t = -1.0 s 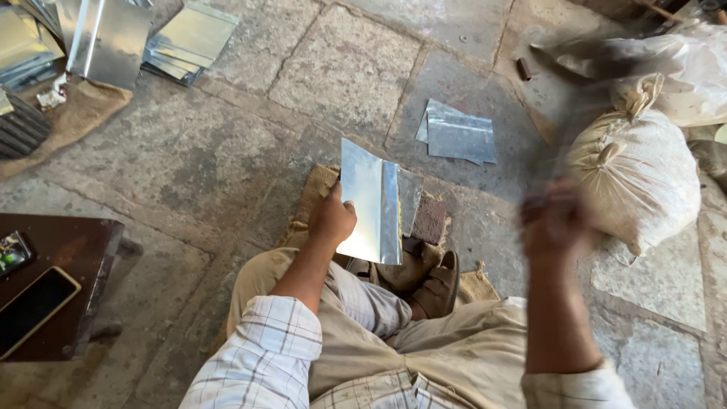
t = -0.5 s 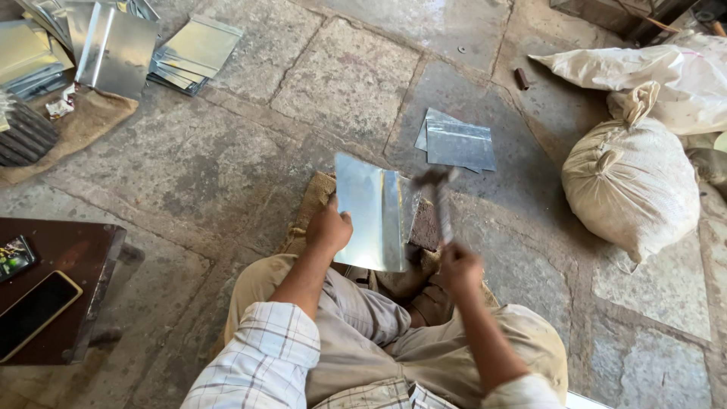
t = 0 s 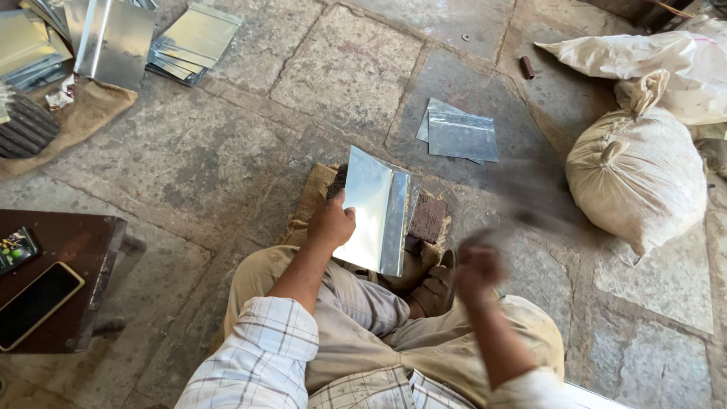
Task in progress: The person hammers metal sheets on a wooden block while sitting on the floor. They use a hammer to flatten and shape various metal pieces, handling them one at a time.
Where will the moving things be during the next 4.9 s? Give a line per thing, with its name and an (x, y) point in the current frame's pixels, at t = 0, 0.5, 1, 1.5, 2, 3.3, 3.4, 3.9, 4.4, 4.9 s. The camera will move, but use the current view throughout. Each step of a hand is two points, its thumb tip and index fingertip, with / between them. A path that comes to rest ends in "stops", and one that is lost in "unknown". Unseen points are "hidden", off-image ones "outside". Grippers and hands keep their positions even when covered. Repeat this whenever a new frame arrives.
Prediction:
metal hammer: (517, 210) (585, 130) (462, 156) (455, 169) (452, 213) (427, 239) (414, 239) (464, 242) (524, 203) (423, 217)
shiny metal sheet with folded edge: (376, 212) (373, 218) (372, 219) (372, 218) (368, 215) (352, 179) (354, 178) (354, 181) (357, 180) (360, 180)
left hand: (355, 207)/(341, 186) (352, 210)/(341, 189) (352, 210)/(344, 191) (350, 209)/(348, 194) (344, 207)/(337, 202) (329, 175)/(328, 170) (329, 175)/(329, 171) (329, 178)/(328, 171) (333, 177)/(332, 171) (336, 177)/(335, 170)
right hand: (480, 242)/(473, 237) (535, 203)/(522, 190) (463, 210)/(464, 199) (451, 209)/(449, 208) (436, 238)/(437, 244) (435, 265)/(441, 254) (426, 270)/(432, 258) (445, 270)/(451, 257) (485, 249)/(496, 239) (443, 258)/(448, 240)

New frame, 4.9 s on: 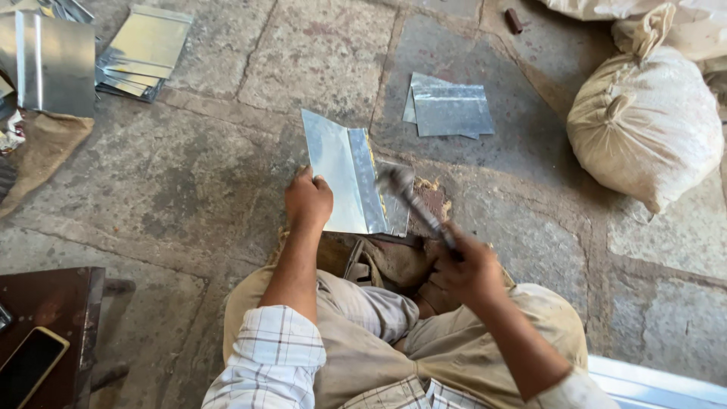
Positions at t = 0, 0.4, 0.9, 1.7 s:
metal hammer: (418, 208) (474, 235) (597, 138) (620, 241)
right hand: (445, 249)/(448, 228) (447, 264)/(452, 250) (516, 221)/(527, 201) (494, 240)/(503, 229)

